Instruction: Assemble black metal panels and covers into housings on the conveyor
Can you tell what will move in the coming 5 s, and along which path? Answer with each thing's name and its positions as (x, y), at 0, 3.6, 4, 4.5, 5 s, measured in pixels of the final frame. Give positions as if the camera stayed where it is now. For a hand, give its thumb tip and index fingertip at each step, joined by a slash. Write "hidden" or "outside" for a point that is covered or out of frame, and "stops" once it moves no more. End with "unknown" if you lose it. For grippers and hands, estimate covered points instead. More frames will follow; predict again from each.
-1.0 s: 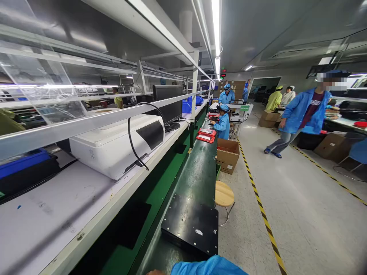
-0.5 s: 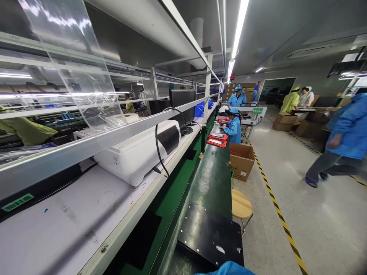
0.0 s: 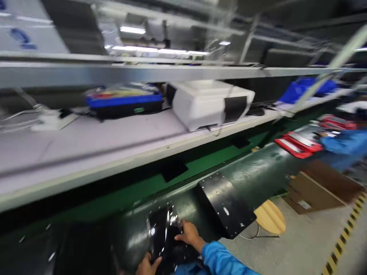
black cover panel: hidden outside (86, 262) (153, 230) (139, 224)
black slotted base panel: hidden hidden hidden (156, 235) (142, 222)
left hand: (155, 254)/(154, 258) outside (71, 265)/(43, 271) (151, 233)/(157, 223) (138, 238)/(144, 234)

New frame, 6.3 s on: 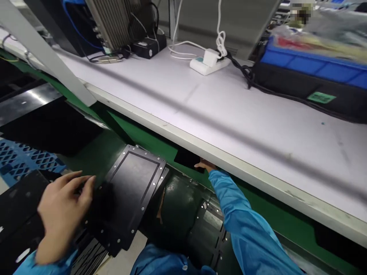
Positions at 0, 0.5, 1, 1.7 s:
glossy black film sheet: (188, 159) (194, 182) outside hidden
left hand: (101, 175)/(99, 177) (181, 253)/(184, 251) (202, 247)/(197, 234) (208, 274)/(204, 253)
right hand: (193, 161)/(198, 152) (199, 167)/(202, 167) (218, 274)/(212, 267) outside/(224, 273)

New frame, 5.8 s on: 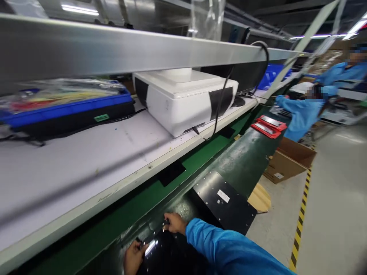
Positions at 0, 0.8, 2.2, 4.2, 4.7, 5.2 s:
black cover panel: hidden outside (163, 266) hidden hidden hidden
glossy black film sheet: (159, 252) (161, 269) hidden hidden hidden hidden
right hand: (164, 231)/(164, 222) (143, 264)/(145, 262) (173, 247)/(176, 248) unknown

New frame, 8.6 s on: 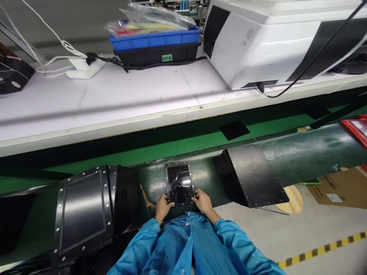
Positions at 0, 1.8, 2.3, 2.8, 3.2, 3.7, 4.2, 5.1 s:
glossy black film sheet: (180, 184) hidden hidden (179, 178) (181, 186) (179, 192) hidden hidden
black cover panel: (84, 212) hidden hidden hidden (83, 210) (117, 205) (176, 189) (196, 184)

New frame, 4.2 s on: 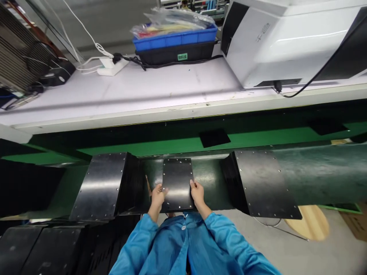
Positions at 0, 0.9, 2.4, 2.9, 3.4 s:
black cover panel: (178, 184) (199, 183) (266, 189) hidden hidden
stack of black panels: (258, 186) (258, 186) (286, 185) (269, 171) (251, 156)
black cover panel: (100, 186) (100, 186) hidden hidden (110, 180)
left hand: (170, 187)/(166, 187) (184, 186)/(183, 183) unknown
right hand: (191, 179)/(190, 184) (212, 177)/(215, 179) (306, 208)/(293, 209) unknown

